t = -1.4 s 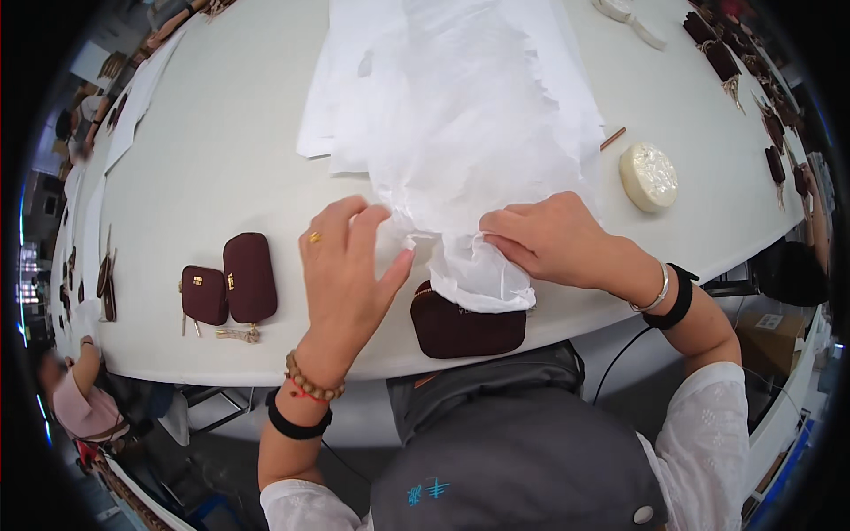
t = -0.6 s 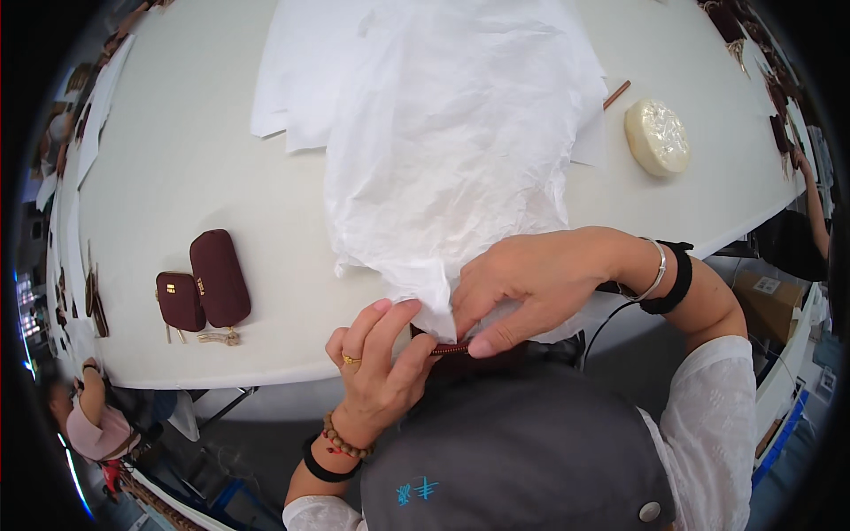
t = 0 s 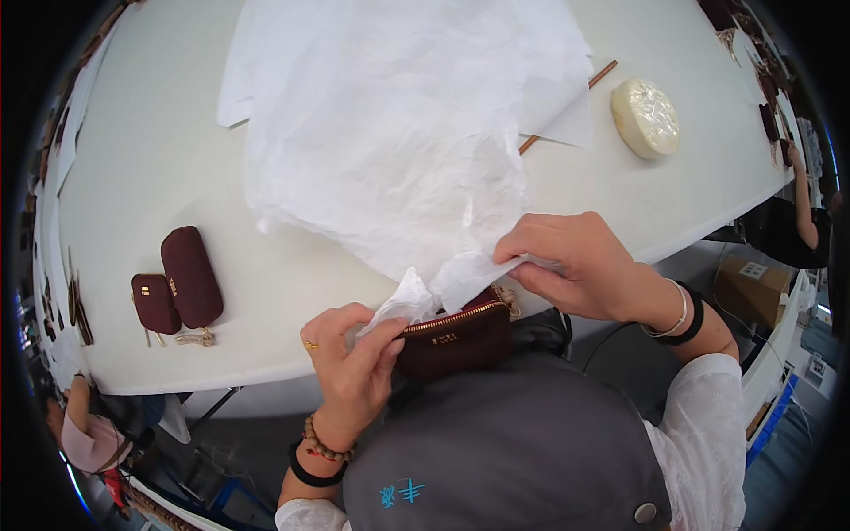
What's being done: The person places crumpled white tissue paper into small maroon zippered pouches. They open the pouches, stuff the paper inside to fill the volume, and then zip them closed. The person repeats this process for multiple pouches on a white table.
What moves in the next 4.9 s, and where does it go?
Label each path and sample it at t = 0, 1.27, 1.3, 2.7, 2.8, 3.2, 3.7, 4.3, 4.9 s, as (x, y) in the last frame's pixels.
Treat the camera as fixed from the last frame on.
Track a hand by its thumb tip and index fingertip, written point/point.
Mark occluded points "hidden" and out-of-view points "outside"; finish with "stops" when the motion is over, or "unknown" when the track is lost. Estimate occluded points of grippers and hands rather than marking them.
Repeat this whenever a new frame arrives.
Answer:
maroon zippered pouch: (454, 342) (484, 370) (485, 370) (466, 353) (462, 359) (412, 350) (424, 378) (447, 357) (445, 353)
crumpled white tissue paper sheet: (398, 146) (431, 193) (432, 194) (403, 178) (366, 183) (339, 178) (374, 198) (352, 193) (379, 186)
left hand: (397, 335)/(394, 323) (431, 377)/(416, 326) (425, 372)/(411, 323) (424, 376)/(391, 303) (437, 397)/(402, 307) (360, 350)/(339, 298) (356, 344)/(357, 310) (352, 334)/(368, 314) (359, 320)/(366, 311)
right hand: (510, 293)/(503, 274) (518, 342)/(501, 327) (516, 336)/(503, 322) (497, 324)/(496, 309) (491, 332)/(491, 317) (503, 319)/(481, 299) (481, 357)/(474, 338) (482, 325)/(483, 309) (485, 332)/(486, 315)

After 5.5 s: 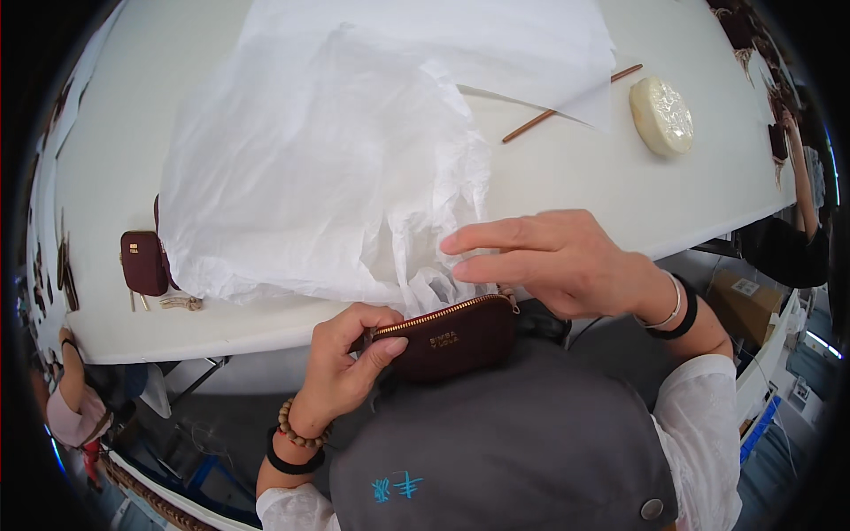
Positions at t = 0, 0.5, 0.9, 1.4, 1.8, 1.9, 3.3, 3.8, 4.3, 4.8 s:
maroon zippered pouch: (445, 341) (451, 360) (460, 341) (456, 339) (426, 342) (427, 341) (456, 341) (439, 348) (440, 349) (453, 363)
crumpled white tissue paper sheet: (339, 179) (423, 189) (404, 183) (392, 183) (359, 183) (366, 182) (411, 209) (404, 210) (407, 206) (416, 236)
left hand: (404, 342)/(397, 325) (401, 339)/(394, 333) (348, 320)/(355, 293) (420, 353)/(408, 329) (372, 324)/(376, 329) (374, 322)/(376, 328) (416, 349)/(400, 321) (357, 305)/(343, 283) (380, 324)/(351, 284) (414, 373)/(382, 313)
right hand: (501, 286)/(487, 272) (492, 369)/(507, 344) (484, 324)/(508, 306) (475, 320)/(502, 307) (508, 273)/(489, 271) (510, 265)/(489, 264) (481, 323)/(498, 302) (482, 272)/(494, 265) (467, 280)/(480, 266) (489, 322)/(507, 295)

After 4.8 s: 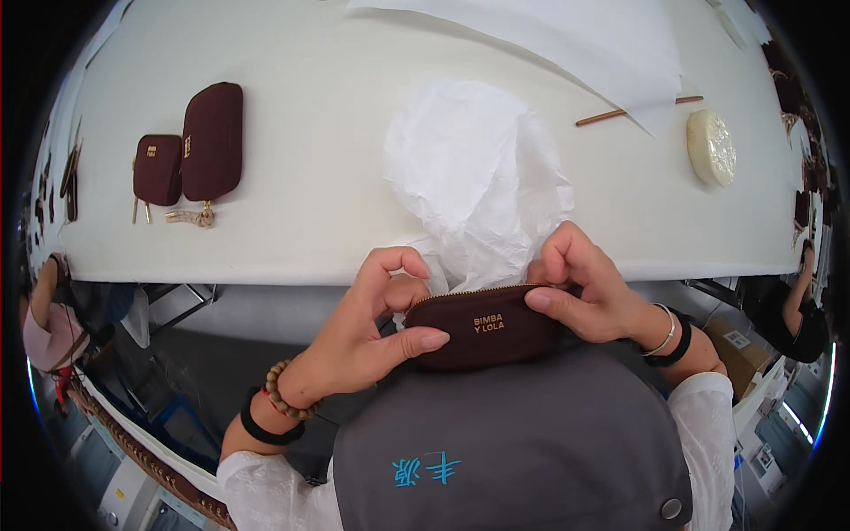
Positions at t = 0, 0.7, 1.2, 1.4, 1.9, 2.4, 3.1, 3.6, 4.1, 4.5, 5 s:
maroon zippered pouch: (486, 329) (482, 289) (511, 305) (516, 306) (517, 291) (512, 310) (515, 310) (507, 313) (483, 310) (472, 328) (489, 318)
crumpled white tissue paper sheet: (475, 189) (480, 138) (481, 157) (488, 162) (491, 146) (492, 150) (517, 155) (501, 155) (462, 159) (481, 190) (480, 188)
left hand: (444, 333)/(421, 262) (387, 237)/(392, 210) (425, 305)/(427, 285) (454, 329)/(449, 300) (418, 283)/(385, 235) (410, 279)/(412, 251) (434, 290)/(442, 286) (424, 265)/(422, 258) (426, 316)/(418, 303) (409, 299)/(394, 313) (359, 279)/(378, 217)
right hand: (530, 294)/(552, 271) (530, 275)/(546, 246) (556, 265)/(570, 243) (571, 265)/(586, 249) (577, 240)/(592, 232) (563, 268)/(585, 258) (565, 284)/(592, 272) (556, 277)/(585, 275) (564, 249)/(558, 228) (539, 313)/(526, 277) (551, 289)/(559, 291)

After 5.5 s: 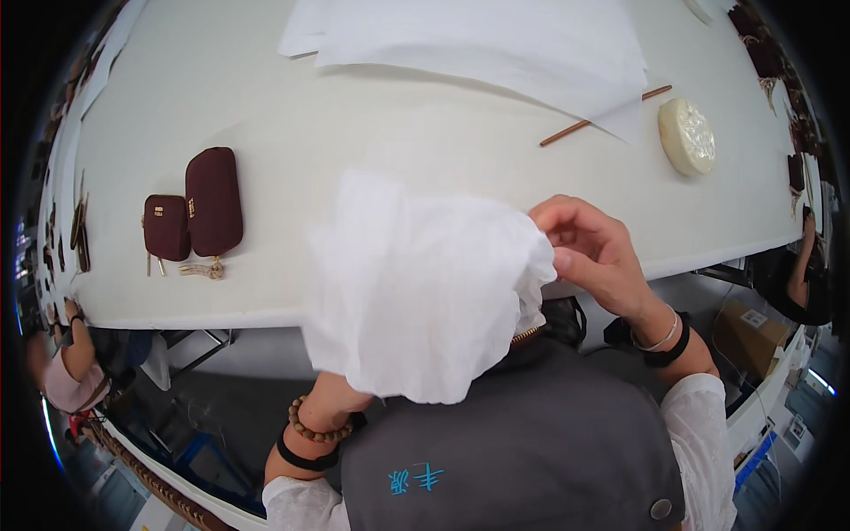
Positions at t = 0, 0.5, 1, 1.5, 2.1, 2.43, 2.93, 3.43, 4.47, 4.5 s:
maroon zippered pouch: (523, 337) (459, 352) (478, 338) (477, 338) (480, 345) (478, 343) (479, 352) (475, 343) (474, 355) (474, 355)
crumpled white tissue paper sheet: (425, 285) (509, 266) (484, 219) (450, 231) (458, 261) (467, 258) (475, 292) (465, 296) (478, 348) (477, 347)
left hand: (413, 345)/(408, 289) (409, 328)/(438, 296) (405, 351)/(390, 303) (414, 337)/(400, 306) (388, 319)/(382, 276) (445, 348)/(439, 326) (465, 347)/(460, 322) (418, 346)/(400, 311) (457, 364)/(450, 357) (457, 363)/(450, 355)
right hand: (545, 268)/(535, 261) (527, 312)/(508, 271) (518, 284)/(486, 239) (533, 314)/(518, 264) (521, 322)/(536, 301) (510, 340)/(518, 306) (506, 342)/(532, 316) (507, 331)/(504, 304) (506, 357)/(496, 309) (505, 359)/(495, 312)

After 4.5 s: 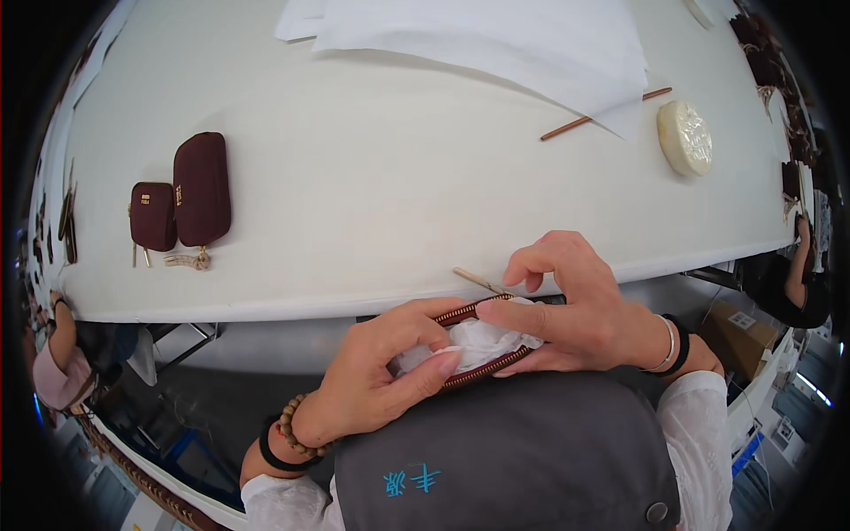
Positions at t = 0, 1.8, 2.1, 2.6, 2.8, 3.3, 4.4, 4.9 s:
maroon zippered pouch: (471, 350) (460, 225) (460, 229) (473, 228) (466, 236) (480, 231) (464, 246) (479, 260)
crumpled white tissue paper sheet: (475, 342) (456, 217) (457, 230) (469, 223) (472, 235) (471, 228) (452, 241) (456, 247)
left hand: (454, 358)/(447, 350) (396, 260)/(374, 229) (440, 271)/(434, 226) (473, 271)/(468, 210) (465, 275)/(478, 222) (483, 259)/(503, 220) (455, 264)/(488, 228) (473, 278)/(481, 255)
right hand: (503, 355)/(496, 306) (501, 199)/(481, 173) (500, 197)/(475, 168) (494, 230)/(468, 173) (526, 218)/(502, 187) (522, 222)/(518, 208) (511, 234)/(503, 218) (528, 261)/(526, 267)

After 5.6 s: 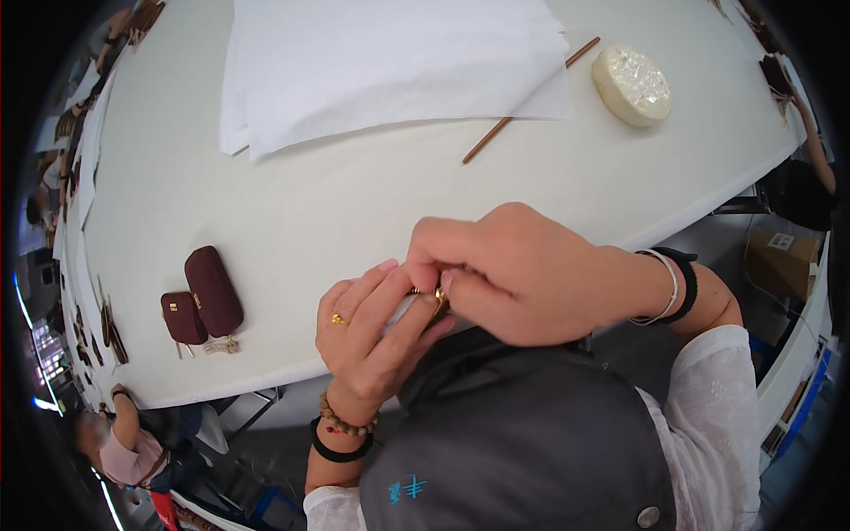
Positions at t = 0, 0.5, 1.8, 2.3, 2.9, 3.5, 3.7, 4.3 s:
maroon zippered pouch: (418, 311) (413, 293) (449, 246) (380, 297) (362, 280) (381, 271) (396, 259) (405, 280)
crumpled white tissue paper sheet: (402, 309) (405, 296) hidden (371, 299) (387, 314) (397, 273) (401, 278) (414, 291)
left hand: (437, 314)/(427, 296) (434, 303)/(425, 288) (450, 301)/(403, 269) (423, 308)/(387, 290) (406, 296)/(379, 275) (417, 284)/(395, 277) (427, 287)/(411, 277) (446, 281)/(426, 248)
right hand: (461, 279)/(446, 276) (448, 263)/(421, 258) (409, 308)/(374, 298) (411, 243)/(387, 224) (401, 278)/(386, 258) (418, 243)/(408, 219) (430, 267)/(406, 247) (454, 237)/(437, 212)

